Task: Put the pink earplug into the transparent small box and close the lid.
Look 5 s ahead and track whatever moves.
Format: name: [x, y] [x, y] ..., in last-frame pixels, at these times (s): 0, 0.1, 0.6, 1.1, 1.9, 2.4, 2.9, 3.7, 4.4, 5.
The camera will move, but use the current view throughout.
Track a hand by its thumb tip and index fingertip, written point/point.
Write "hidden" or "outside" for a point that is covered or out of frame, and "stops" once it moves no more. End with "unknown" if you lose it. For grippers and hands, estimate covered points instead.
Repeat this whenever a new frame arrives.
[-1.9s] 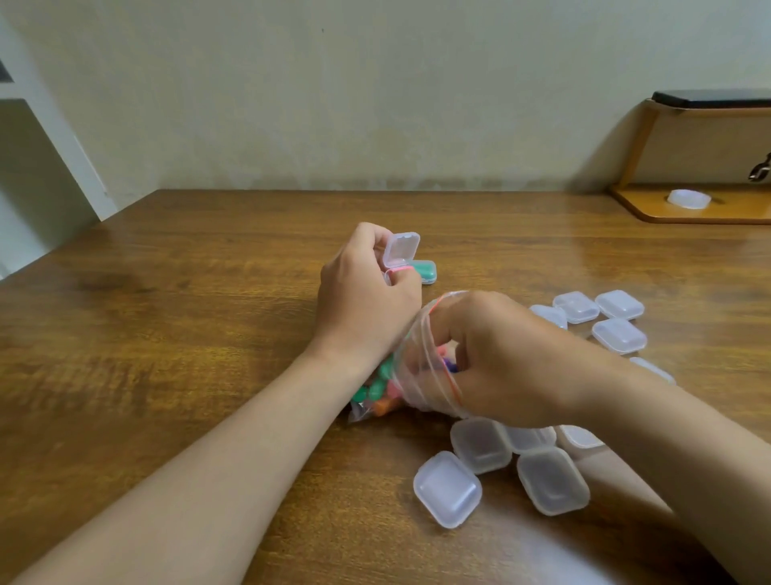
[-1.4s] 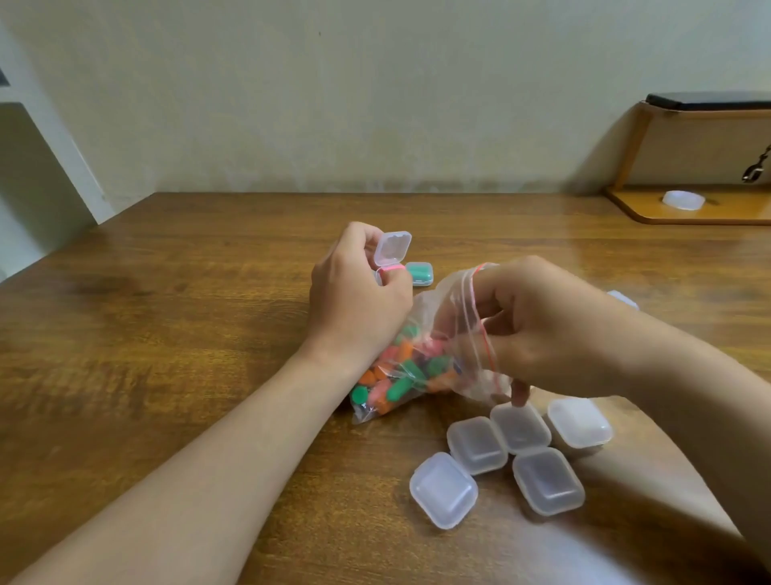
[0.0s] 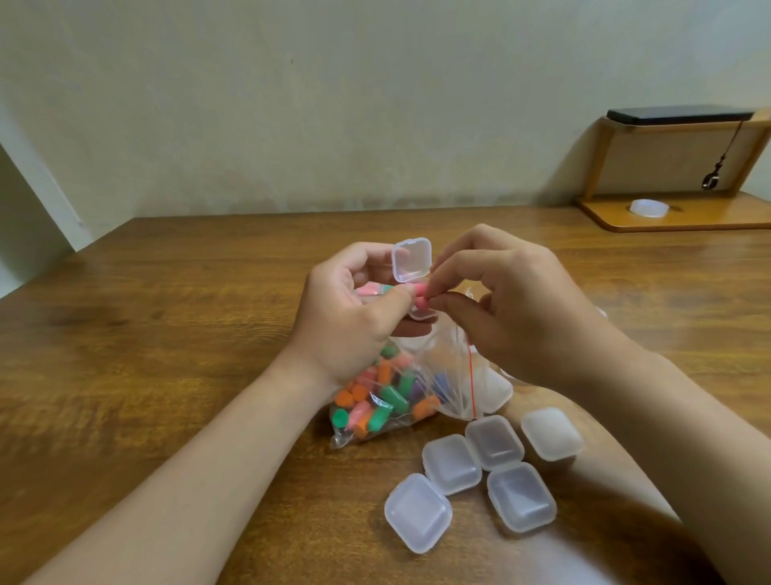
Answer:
small transparent hinged box: [414, 276] [415, 276] [421, 265] [428, 269] [428, 271] [424, 273] [445, 275] [433, 294] [425, 289] [425, 289]
pink earplug: [420, 299] [420, 298] [424, 279] [428, 273] [428, 274] [424, 276] [445, 278] [432, 294] [424, 289] [424, 290]
left hand: [415, 290]/[413, 259] [413, 288]/[413, 257] [430, 304]/[420, 248] [423, 285]/[423, 250] [417, 284]/[423, 256] [417, 283]/[419, 258] [372, 286]/[393, 258] [382, 306]/[403, 297] stops
right hand: [432, 299]/[421, 293] [429, 300]/[420, 295] [468, 259]/[454, 247] [446, 273]/[430, 252] [443, 275]/[427, 257] [435, 276]/[425, 261] [446, 279]/[448, 261] [454, 292]/[435, 284] [438, 312]/[423, 275] [486, 293]/[456, 278]

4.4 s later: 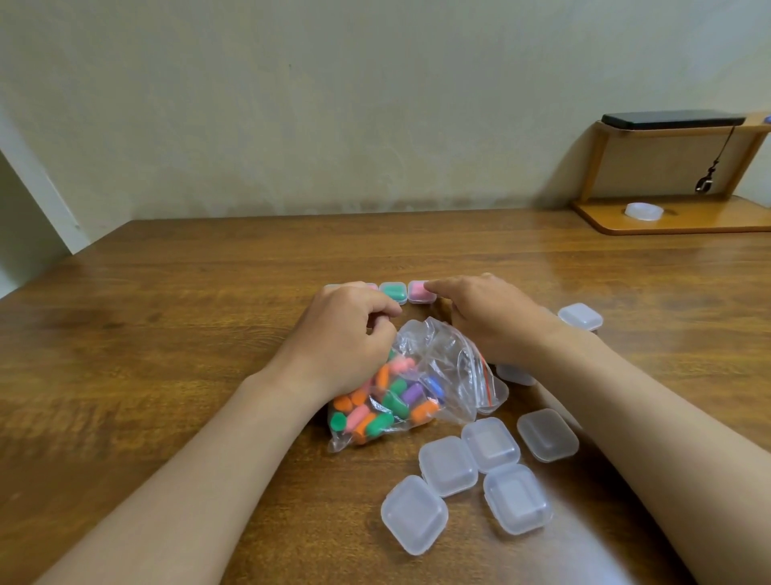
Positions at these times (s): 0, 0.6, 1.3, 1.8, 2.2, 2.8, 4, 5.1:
small transparent hinged box: hidden hidden [471, 275] [438, 279] [434, 280] [433, 281] [415, 282] [405, 295]
left hand: [383, 310]/[404, 301] [380, 311]/[401, 303] [390, 309]/[408, 300] [429, 292]/[429, 258] [435, 302]/[422, 261] [435, 304]/[417, 259] [387, 261]/[396, 239] [390, 292]/[389, 241]
right hand: [434, 315]/[420, 277] [483, 295]/[452, 280] [473, 291]/[459, 252] [457, 290]/[442, 258] [445, 308]/[428, 256] [450, 302]/[430, 268] [451, 323]/[416, 256] [451, 372]/[431, 370]

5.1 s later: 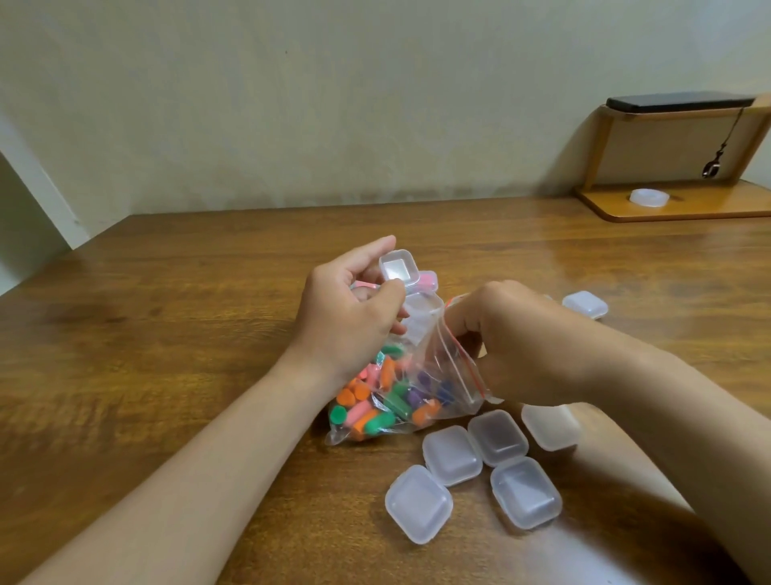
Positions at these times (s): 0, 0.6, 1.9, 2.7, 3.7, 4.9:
small transparent hinged box: [407, 285] [405, 282] [397, 280] [417, 281] [395, 279] [384, 271]
zip bag of colorful earplugs: [407, 384] [403, 387] [405, 372] [410, 377] [413, 376] [393, 375]
pink earplug: hidden hidden [429, 341] [446, 282] [405, 287] [397, 277]
left hand: [392, 283]/[390, 231] [389, 284]/[389, 234] [381, 276]/[382, 229] [403, 283]/[407, 227] [403, 283]/[393, 241] [388, 273]/[374, 235]
right hand: [454, 362]/[434, 360] [461, 344]/[424, 339] [441, 340]/[442, 333] [450, 282]/[440, 273] [483, 335]/[487, 338] [390, 351]/[398, 362]

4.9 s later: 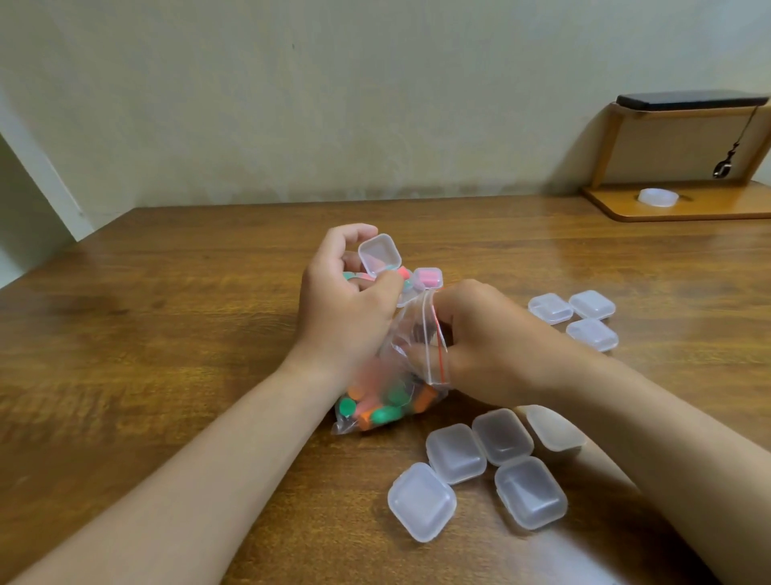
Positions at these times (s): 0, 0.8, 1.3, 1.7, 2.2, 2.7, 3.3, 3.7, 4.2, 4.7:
small transparent hinged box: [389, 267] [379, 261] [375, 259] [377, 259] [367, 258] [369, 260] [388, 260] [406, 261] [422, 266] [426, 265]
zip bag of colorful earplugs: [396, 372] [395, 367] [395, 363] [390, 364] [389, 357] [408, 344] [414, 356] [420, 366] [417, 380] [420, 385]
pink earplug: [402, 273] [391, 263] [387, 261] [390, 261] [382, 263] [388, 269] [404, 271] [422, 272] [426, 280] [424, 283]
pink earplug: hidden hidden hidden hidden hidden [425, 335] [491, 254] [452, 264] [434, 291] [427, 292]
left hand: [393, 269]/[379, 230] [378, 267]/[363, 227] [374, 263]/[356, 226] [375, 267]/[362, 230] [370, 265]/[352, 228] [378, 267]/[363, 228] [405, 264]/[381, 219] [422, 272]/[406, 238] [420, 276]/[413, 243] [418, 272]/[429, 259]
right hand: [394, 347]/[402, 359] [391, 346]/[393, 348] [392, 341]/[373, 337] [389, 355]/[374, 343] [389, 343]/[388, 324] [448, 323]/[439, 322] [506, 251]/[515, 237] [467, 252]/[461, 241] [444, 285]/[430, 269] [434, 289]/[428, 266]

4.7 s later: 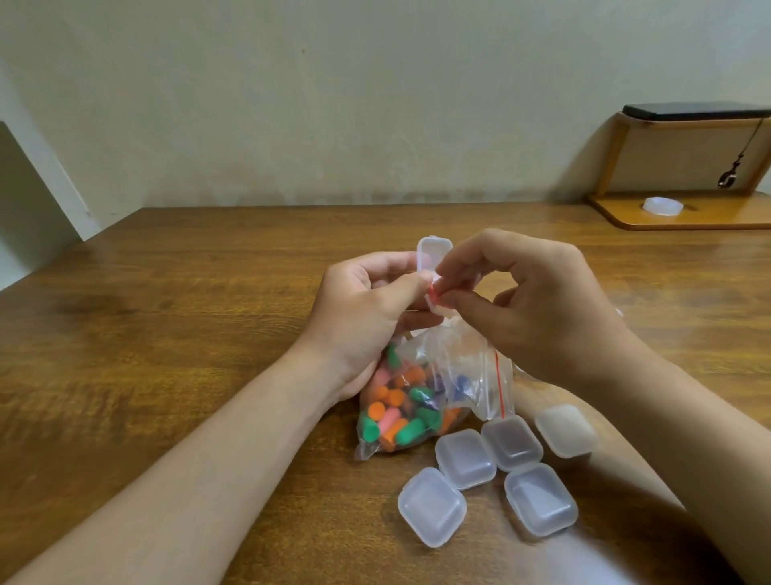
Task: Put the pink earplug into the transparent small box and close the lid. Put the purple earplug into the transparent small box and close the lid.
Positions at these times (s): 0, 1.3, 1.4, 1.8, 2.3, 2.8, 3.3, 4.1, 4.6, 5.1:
small transparent hinged box: [436, 270] [451, 268] [451, 271] [454, 276] [455, 276] [453, 276] [453, 279] [484, 283] [477, 286] [472, 283]
pink earplug: [434, 288] [449, 271] [448, 273] [451, 278] [452, 276] [450, 277] [450, 280] [482, 283] [475, 285] [469, 283]
pink earplug: [437, 297] [450, 276] [449, 278] [452, 281] [452, 280] [451, 281] [451, 283] [483, 287] [474, 290] [469, 287]
left hand: [428, 277]/[439, 265] [434, 282]/[446, 258] [438, 285]/[443, 254] [441, 284]/[444, 258] [441, 282]/[445, 260] [443, 283]/[444, 263] [444, 287]/[443, 268] [408, 279]/[422, 276] [352, 261]/[368, 250] [378, 272]/[392, 267]
right hand: [445, 294]/[440, 271] [460, 267]/[453, 251] [458, 269]/[453, 254] [460, 276]/[448, 258] [461, 277]/[447, 260] [457, 280]/[449, 263] [456, 281]/[449, 265] [488, 288]/[483, 275] [499, 312]/[473, 274] [495, 315]/[464, 270]

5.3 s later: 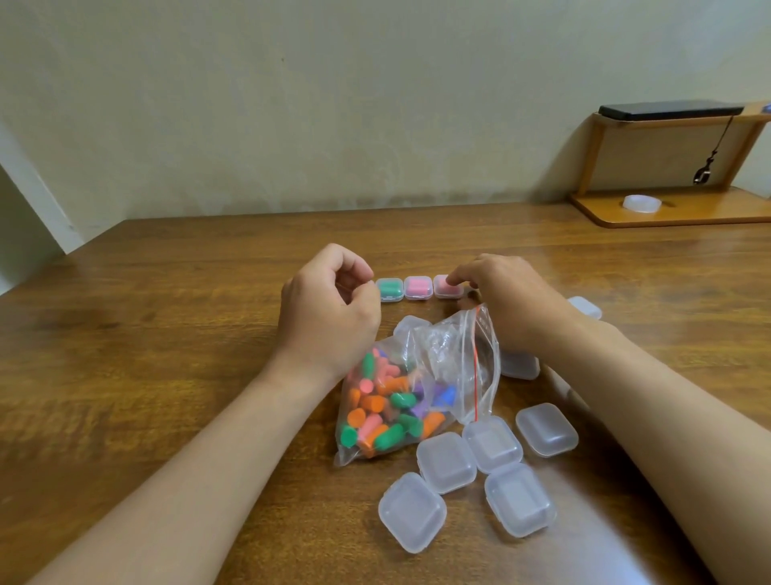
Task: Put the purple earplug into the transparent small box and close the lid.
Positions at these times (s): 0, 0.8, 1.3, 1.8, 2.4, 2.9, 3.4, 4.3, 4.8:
small transparent hinged box: [412, 330] [412, 330] [441, 267] [426, 271] [428, 275] [408, 277] [401, 278] [406, 288] [408, 292]
zip bag of colorful earplugs: [414, 387] [414, 387] [414, 387] [414, 387] [414, 387] [414, 387] [407, 396] [398, 399] [396, 401]
left hand: [363, 288]/[371, 284] [366, 309]/[395, 295] [391, 286]/[407, 256] [426, 287]/[419, 257] [423, 291]/[422, 263] [377, 246]/[386, 230] [378, 262]/[381, 223] [378, 272]/[390, 233] [383, 273]/[394, 234]
right hand: [476, 316]/[445, 273] [444, 333]/[414, 303] [459, 277]/[431, 242] [440, 265]/[424, 247] [434, 288]/[418, 254] [434, 311]/[403, 245] [476, 353]/[483, 358] [437, 371]/[418, 368] [429, 376]/[416, 362]

